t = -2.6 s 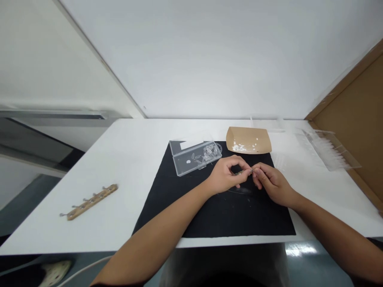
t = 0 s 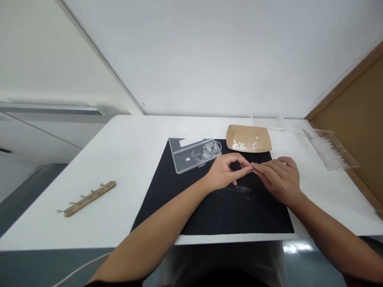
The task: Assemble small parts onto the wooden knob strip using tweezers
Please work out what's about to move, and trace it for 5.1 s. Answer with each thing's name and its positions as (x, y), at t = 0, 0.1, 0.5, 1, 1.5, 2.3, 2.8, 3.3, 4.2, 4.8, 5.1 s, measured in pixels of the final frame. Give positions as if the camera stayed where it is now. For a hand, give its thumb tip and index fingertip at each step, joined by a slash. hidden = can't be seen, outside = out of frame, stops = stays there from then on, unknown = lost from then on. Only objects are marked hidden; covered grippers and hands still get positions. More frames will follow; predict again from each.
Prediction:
right hand: (257, 171)/(251, 167) (255, 171)/(252, 168) (252, 175)/(254, 176) (250, 174)/(253, 178) (250, 176)/(253, 179) (249, 175)/(253, 178) (250, 175)/(252, 178) (250, 176)/(251, 178) (250, 176)/(250, 177) stops

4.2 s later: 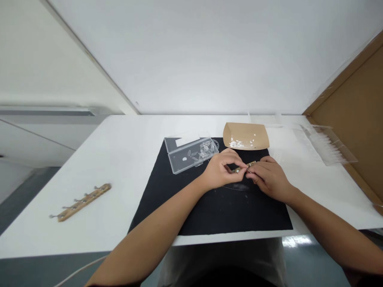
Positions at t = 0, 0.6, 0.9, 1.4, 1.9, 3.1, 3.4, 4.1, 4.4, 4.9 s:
left hand: (246, 171)/(247, 170) (244, 168)/(248, 169) (245, 169)/(247, 168) (248, 171)/(247, 170) (249, 170)/(249, 169) (246, 168)/(244, 168) (233, 159)/(235, 159) (229, 144)/(230, 146) (231, 147)/(234, 146) (247, 176)/(250, 166)

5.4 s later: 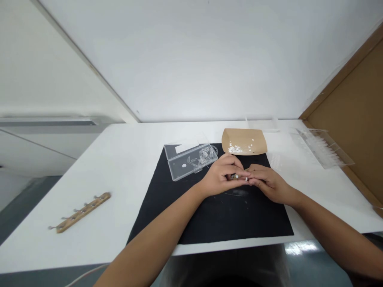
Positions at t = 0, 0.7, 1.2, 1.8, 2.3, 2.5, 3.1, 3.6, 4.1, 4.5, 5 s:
left hand: (248, 182)/(251, 176) (248, 182)/(250, 181) (244, 175)/(242, 175) (240, 178)/(240, 178) (239, 178)/(240, 179) (240, 178)/(241, 179) (237, 178)/(240, 179) (233, 177)/(239, 178) (234, 180)/(239, 175) (232, 183)/(236, 175) (232, 179)/(233, 179)
right hand: (250, 181)/(246, 187) (248, 183)/(246, 185) (253, 173)/(247, 164) (250, 179)/(243, 165) (250, 178)/(243, 168) (250, 177)/(243, 168) (250, 178)/(243, 165) (251, 178)/(243, 165) stops

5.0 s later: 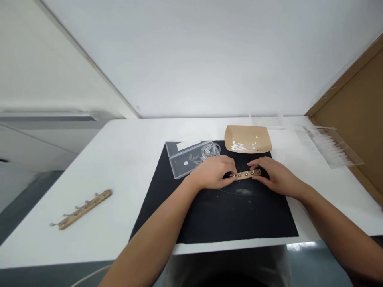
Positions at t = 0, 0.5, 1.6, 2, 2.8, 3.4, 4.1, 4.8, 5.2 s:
left hand: (235, 177)/(236, 177) (235, 180)/(237, 180) (236, 179)/(235, 180) (236, 179)/(234, 180) (206, 149)/(202, 150) (207, 150)/(207, 154) (205, 143)/(204, 143) (206, 145)/(208, 143) (207, 146)/(208, 144)

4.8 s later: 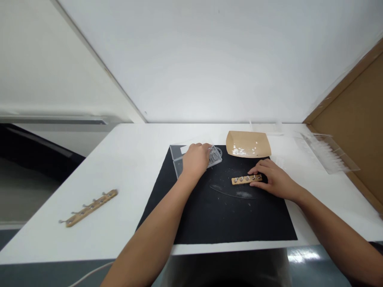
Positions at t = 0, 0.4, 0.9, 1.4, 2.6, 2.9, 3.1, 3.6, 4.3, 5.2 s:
left hand: (209, 150)/(210, 147) (209, 150)/(210, 148) (214, 151)/(215, 151) (212, 153)/(213, 153) (209, 150)/(210, 152) (216, 148)/(216, 149) (227, 152)/(227, 153) (248, 174)/(248, 174) (250, 177)/(249, 176) (246, 167)/(247, 165)
right hand: (252, 184)/(249, 175) (252, 184)/(250, 175) (253, 183)/(250, 175) (253, 183)/(251, 174) (254, 183)/(251, 175) (254, 184)/(252, 174) (255, 180)/(253, 171) (253, 176)/(253, 171) (254, 177)/(252, 174) (265, 162)/(264, 161)

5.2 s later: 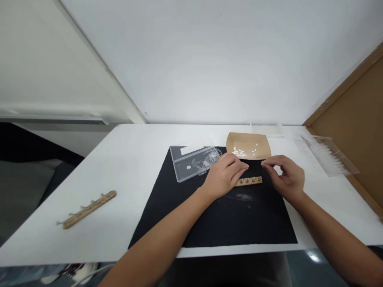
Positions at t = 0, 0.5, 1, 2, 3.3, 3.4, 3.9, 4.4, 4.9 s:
thin black nail file: (232, 197) (232, 197) (232, 197) (232, 197) (232, 197) (232, 197) (235, 189) (244, 150) (246, 152)
left hand: (246, 169)/(248, 167) (248, 168)/(248, 169) (252, 169)/(248, 170) (229, 169)/(237, 163) (223, 199)/(225, 187) (223, 195)/(224, 188) (220, 187)/(217, 188) (232, 158)/(238, 150) (235, 165)/(234, 165)
right hand: (265, 165)/(264, 164) (262, 149)/(260, 149) (253, 171)/(249, 167) (267, 165)/(265, 163) (270, 158)/(268, 157) (267, 159)/(264, 158) (255, 162)/(253, 161) (251, 162)/(249, 163) (252, 168)/(250, 170)

